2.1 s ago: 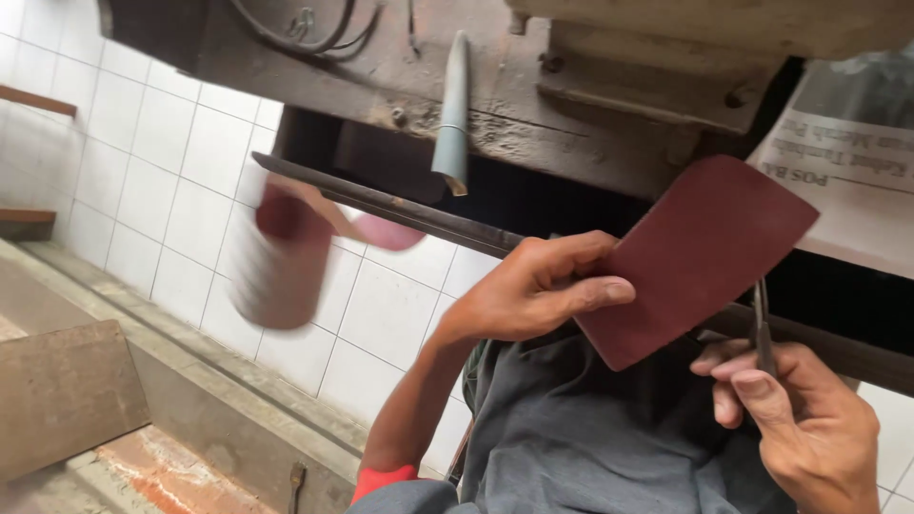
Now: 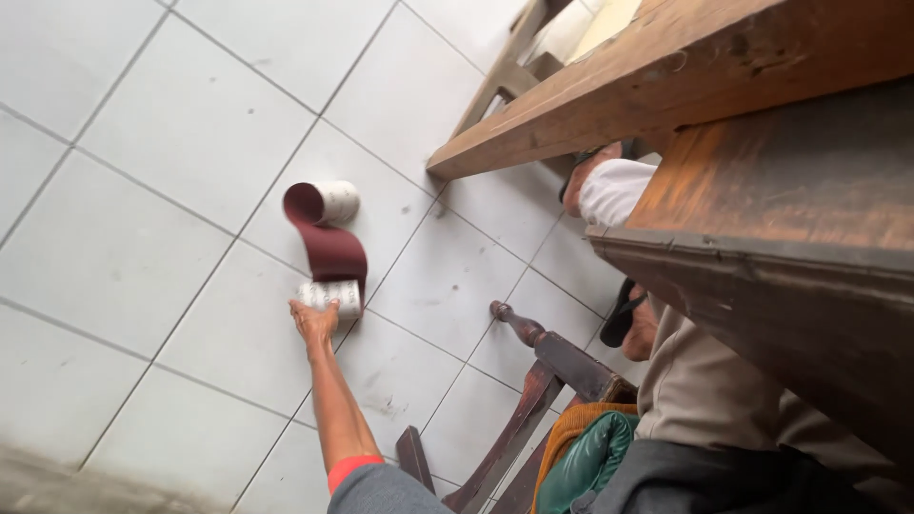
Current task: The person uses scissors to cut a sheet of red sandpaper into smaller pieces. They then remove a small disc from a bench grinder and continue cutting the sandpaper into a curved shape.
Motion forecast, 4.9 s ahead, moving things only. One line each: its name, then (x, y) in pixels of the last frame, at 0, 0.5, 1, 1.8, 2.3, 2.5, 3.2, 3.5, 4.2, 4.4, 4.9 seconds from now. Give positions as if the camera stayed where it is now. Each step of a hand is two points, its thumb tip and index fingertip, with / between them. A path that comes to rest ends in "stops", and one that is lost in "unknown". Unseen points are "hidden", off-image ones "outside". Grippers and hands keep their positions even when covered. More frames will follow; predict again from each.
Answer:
long curling red sandpaper strip: (328, 250) (329, 266) (651, 317) (675, 444) outside outside outside stops
left hand: (335, 299)/(288, 302) (393, 301)/(377, 295) (668, 346)/(649, 311) (811, 507)/(831, 498) outside outside outside outside outside outside outside

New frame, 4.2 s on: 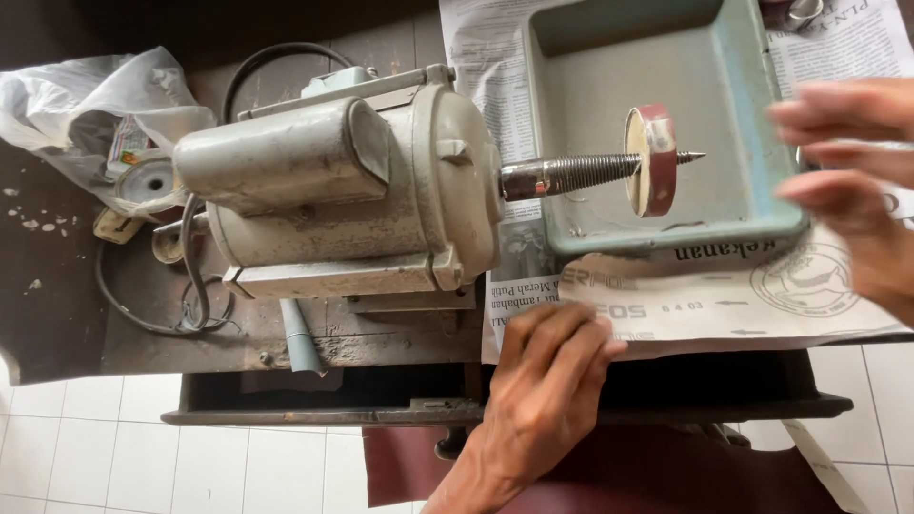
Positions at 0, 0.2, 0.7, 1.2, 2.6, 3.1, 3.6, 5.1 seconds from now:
small red-rimmed sanding disc: (651, 160) (651, 161) (656, 147) (654, 154) hidden (680, 108) (655, 154) (657, 157)
left hand: (616, 346)/(606, 328) (621, 351)/(596, 313) (567, 167)/(578, 136) (575, 140)/(593, 156) (488, 119)/(506, 126) (598, 104)/(610, 123) (584, 130)/(598, 146) (610, 128)/(595, 147)
right hand: (800, 186)/(808, 87) (669, 195)/(660, 82) (659, 156)/(626, 110) (654, 243)/(656, 104) unknown

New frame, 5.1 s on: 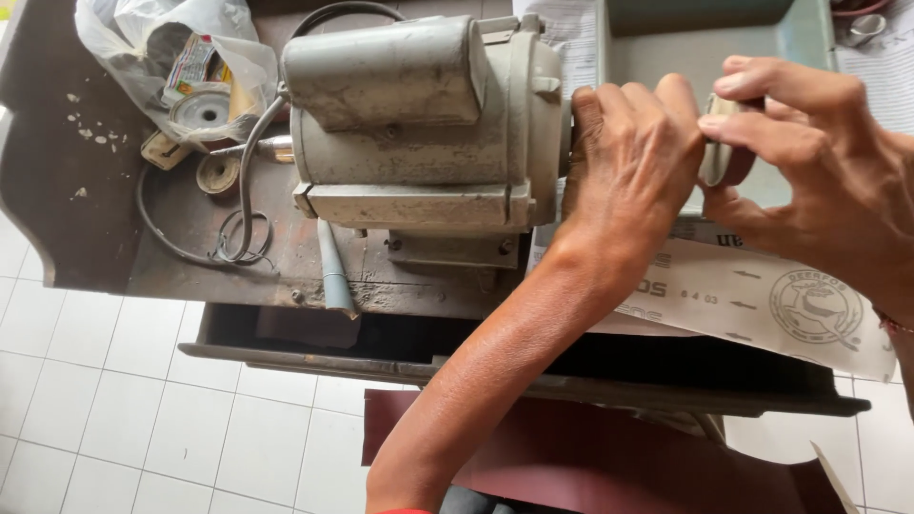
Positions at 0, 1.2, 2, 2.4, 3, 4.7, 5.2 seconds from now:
short red sandpaper piece: (750, 300) (750, 300) (750, 300) (750, 300) (750, 300) (750, 300) (683, 269)
small red-rimmed sanding disc: (730, 140) (739, 127) (768, 137) (765, 139) (762, 137) (289, 257) (196, 197)
left hand: (678, 114)/(661, 130) (706, 92)/(669, 124) (678, 117)/(681, 141) (694, 108)/(678, 142) (678, 109)/(679, 137) (303, 298)/(297, 263) (214, 194)/(154, 166)
right hand: (703, 177)/(718, 117) (725, 169)/(735, 54) (718, 208)/(743, 94) (713, 189)/(736, 101) (727, 198)/(752, 101) unknown

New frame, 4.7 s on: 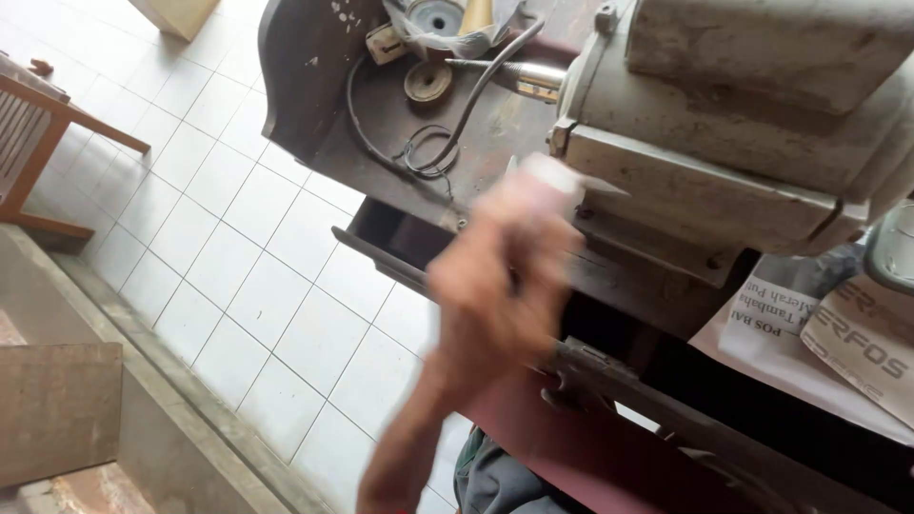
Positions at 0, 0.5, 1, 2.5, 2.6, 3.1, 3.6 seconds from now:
short red sandpaper piece: (868, 340) outside outside outside outside outside hidden
small red-rimmed sanding disc: (543, 193) (417, 103) (421, 131) stops
left hand: (553, 238)/(558, 202) (437, 106)/(401, 62) outside outside outside outside outside

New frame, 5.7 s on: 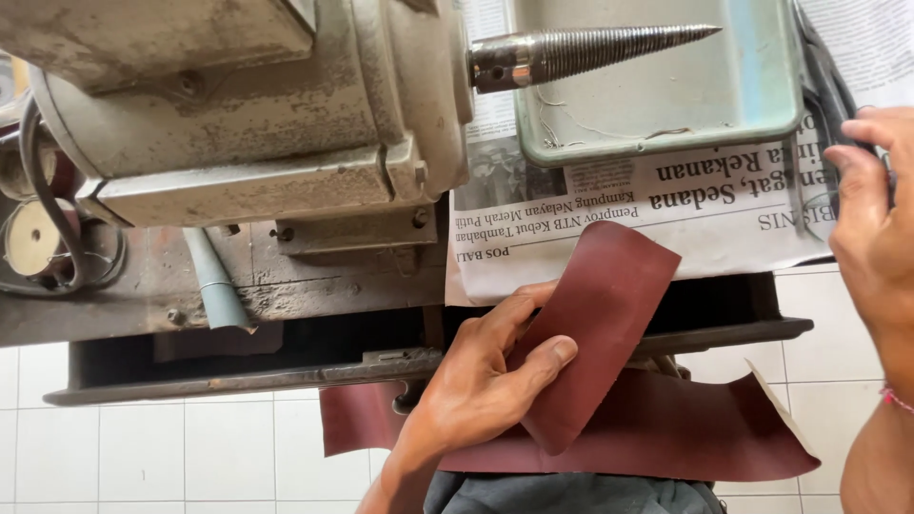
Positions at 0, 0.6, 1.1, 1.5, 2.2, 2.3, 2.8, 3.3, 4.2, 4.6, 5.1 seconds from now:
short red sandpaper piece: (593, 331) (582, 326) (572, 324) (561, 328) (559, 336) (558, 336) (562, 334) (563, 335) (565, 324) stops
dark metal scissors: hidden (833, 86) (732, 263) (651, 403) (636, 403) (636, 403) (633, 404) (632, 406) (627, 408) (628, 407) (620, 405)
left hand: (562, 343)/(579, 295) (547, 337)/(571, 289) (541, 337)/(559, 284) (524, 338)/(549, 275) (520, 346)/(550, 289) (520, 347)/(549, 289) (524, 344)/(551, 287) (524, 344)/(555, 290) (546, 367)/(553, 281) (539, 366)/(560, 280) (535, 369)/(554, 280)

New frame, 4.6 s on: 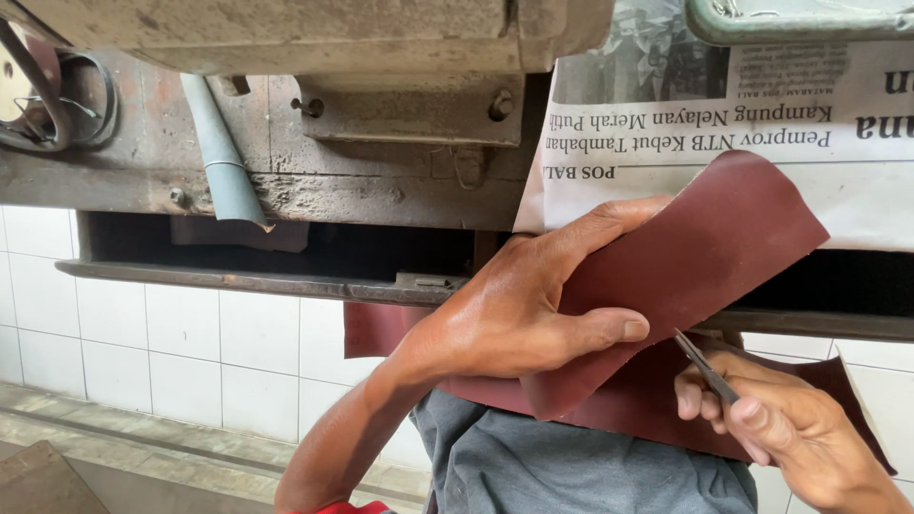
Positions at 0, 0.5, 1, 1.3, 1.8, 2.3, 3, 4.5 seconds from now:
left hand: (635, 321)/(684, 210) (625, 322)/(673, 210) (620, 323)/(676, 207) (646, 337)/(679, 204) (628, 323)/(684, 205) (627, 323)/(684, 205) (627, 320)/(689, 199) (623, 331)/(701, 198)
right hand: (735, 399)/(692, 430) (741, 399)/(768, 464) (729, 396)/(742, 463) (742, 409)/(728, 454) (744, 398)/(740, 460) stops

